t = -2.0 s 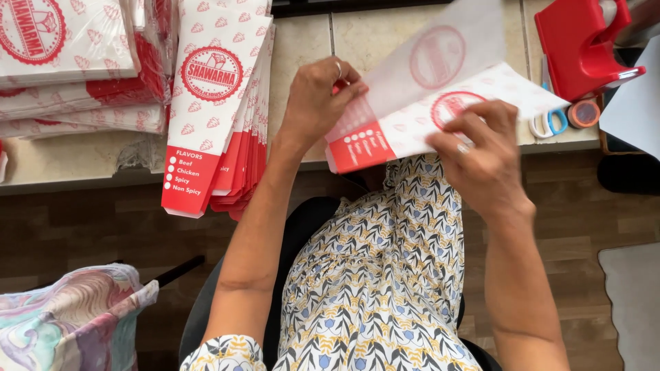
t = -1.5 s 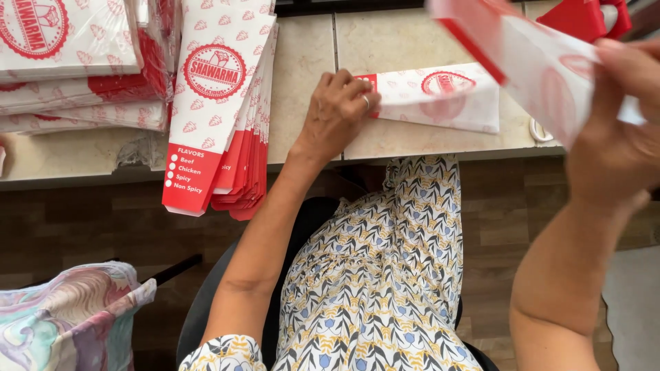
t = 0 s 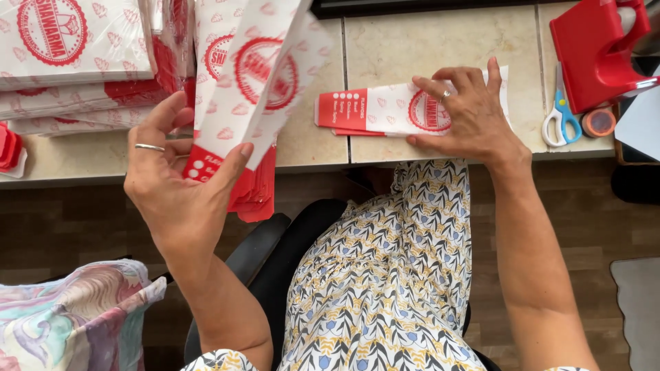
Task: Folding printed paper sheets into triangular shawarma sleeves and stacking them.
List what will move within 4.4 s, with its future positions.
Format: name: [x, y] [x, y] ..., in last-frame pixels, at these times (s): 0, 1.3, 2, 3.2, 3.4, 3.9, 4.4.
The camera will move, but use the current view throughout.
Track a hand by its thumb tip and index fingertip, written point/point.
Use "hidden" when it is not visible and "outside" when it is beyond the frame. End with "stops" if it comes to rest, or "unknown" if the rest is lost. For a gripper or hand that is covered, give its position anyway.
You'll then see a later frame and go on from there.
red and white shawarma sleeve: [253, 93] [430, 147] [431, 137] [423, 140] [428, 101] [431, 102] [423, 108]
red and white shawarma sleeve: hidden hidden hidden hidden [444, 176] [487, 275] [439, 209]
left hand: [247, 141]/[182, 98] [384, 200]/[377, 153] [383, 170]/[373, 151] [400, 140]/[383, 142] [384, 90]/[373, 90] [393, 116]/[388, 117] [420, 177]/[415, 160]
right hand: [411, 144]/[418, 78] [487, 125]/[504, 108] [517, 133]/[526, 113] [430, 132]/[441, 150] [460, 190]/[459, 198] [521, 283]/[515, 286] [469, 192]/[466, 197]

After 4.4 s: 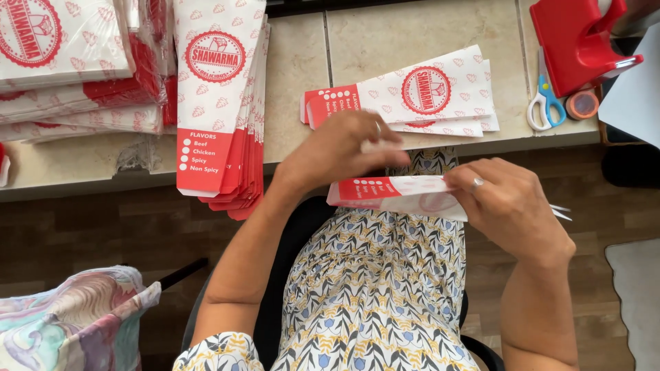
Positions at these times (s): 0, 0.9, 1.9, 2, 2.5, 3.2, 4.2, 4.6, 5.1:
red and white shawarma sleeve: [428, 196] [402, 194] [417, 88] [416, 66] [409, 97] [403, 97] hidden hidden hidden
red and white shawarma sleeve: hidden hidden [504, 214] [492, 230] [431, 189] [407, 186] [416, 74] hidden hidden
left hand: [407, 165]/[402, 149] [408, 183]/[400, 176] [368, 65]/[359, 71] [371, 70]/[368, 77] [401, 124]/[398, 119] [409, 174]/[401, 170] [373, 109]/[370, 107] [342, 124]/[334, 128] [364, 138]/[377, 74]
right hand: [457, 177]/[454, 182] [415, 169]/[423, 158] [515, 223]/[506, 227] [515, 231]/[503, 235] [468, 169]/[467, 174] [425, 175]/[433, 163] unknown

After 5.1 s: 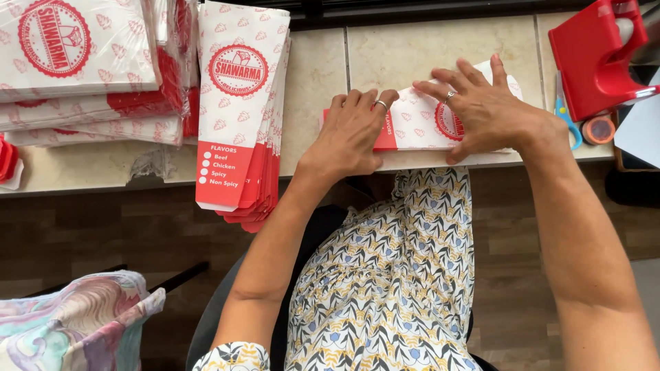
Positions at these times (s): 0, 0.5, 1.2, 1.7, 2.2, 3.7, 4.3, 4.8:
red and white shawarma sleeve: [234, 105] [234, 105] [234, 105] [234, 105] [234, 105] [276, 99] [425, 101] [429, 123]
left hand: [377, 158]/[393, 97] [385, 157]/[391, 94] [396, 155]/[393, 108] [389, 149]/[393, 106] [390, 148]/[397, 108] [241, 126]/[238, 125] [359, 111]/[361, 108] [405, 143]/[402, 120]
right hand: [448, 164]/[416, 84] [447, 158]/[427, 86] [391, 182]/[401, 152] [501, 155]/[520, 146] [419, 132]/[424, 88] [492, 117]/[507, 65] [601, 74]/[517, 41] [498, 101]/[510, 87]

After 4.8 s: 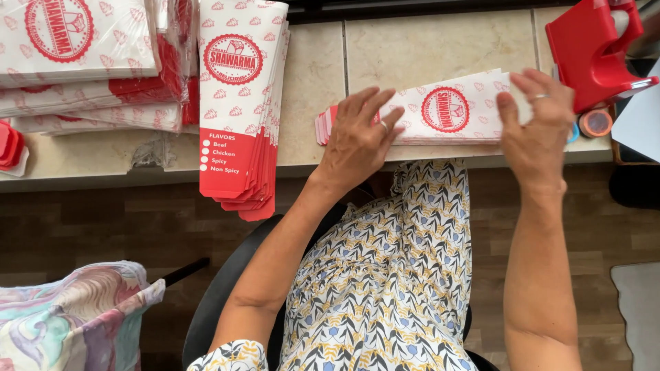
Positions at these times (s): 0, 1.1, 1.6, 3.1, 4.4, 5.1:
red and white shawarma sleeve: [231, 96] [232, 94] [358, 84] [374, 121] [402, 139] [217, 128]
left hand: [404, 132]/[400, 108] [261, 135]/[212, 106] [293, 132]/[298, 124] [332, 172]/[317, 103] [352, 182]/[347, 116] [209, 190]/[155, 128]
right hand: [497, 90]/[510, 76] [482, 119]/[496, 63] [506, 109]/[518, 48] [540, 95]/[544, 94] [467, 129]/[483, 103] [522, 104]/[533, 97]

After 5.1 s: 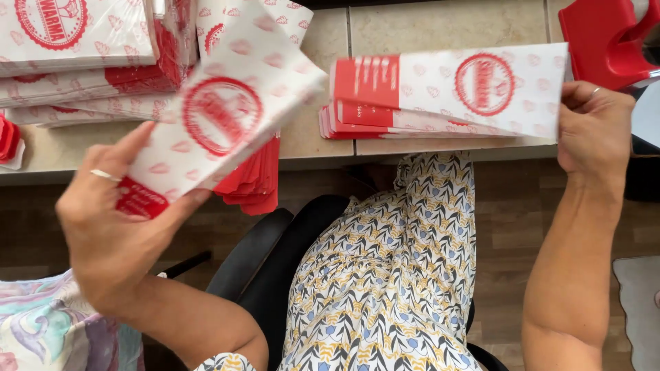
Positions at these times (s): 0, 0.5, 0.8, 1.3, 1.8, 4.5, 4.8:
red and white shawarma sleeve: [217, 122] [387, 152] [389, 145] [398, 156] [336, 152] [430, 110] [432, 112]
red and white shawarma sleeve: [454, 88] [423, 90] [423, 90] [423, 90] hidden hidden hidden
left hand: [209, 185]/[152, 121] [345, 196]/[332, 125] [343, 192]/[334, 125] [350, 205]/[342, 130] [294, 197]/[276, 133] [372, 126]/[369, 125] [383, 133]/[373, 121]
right hand: [532, 97]/[543, 90] [468, 131]/[483, 105] [482, 125]/[486, 106] [474, 138]/[488, 113] [522, 102]/[543, 92] unknown

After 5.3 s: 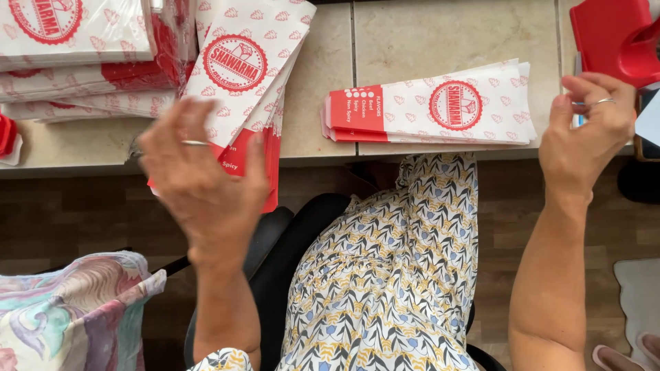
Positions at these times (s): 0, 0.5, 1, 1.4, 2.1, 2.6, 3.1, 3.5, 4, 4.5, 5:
red and white shawarma sleeve: [225, 88] [222, 91] [388, 136] [417, 142] [278, 106] [369, 85] [449, 100] [443, 107] [441, 104] [432, 105] [432, 105]
red and white shawarma sleeve: hidden hidden hidden hidden [482, 89] [437, 106] hidden hidden hidden hidden hidden
left hand: [255, 129]/[214, 108] [230, 137]/[173, 109] [324, 188]/[296, 132] [349, 188]/[331, 161] [229, 161]/[202, 134] [293, 148]/[274, 115] [395, 136]/[396, 103] [386, 145]/[395, 98] [412, 150]/[410, 80] [407, 134]/[415, 94] [328, 117]/[311, 82]
right hand: [560, 94]/[558, 78] [420, 132]/[422, 87] [480, 93]/[490, 55] [496, 116]/[514, 97] [574, 97]/[589, 85] [536, 90]/[530, 88] [580, 77]/[539, 84] [463, 160]/[456, 68] [455, 147]/[455, 60] [436, 126]/[437, 80] [473, 123]/[499, 62]

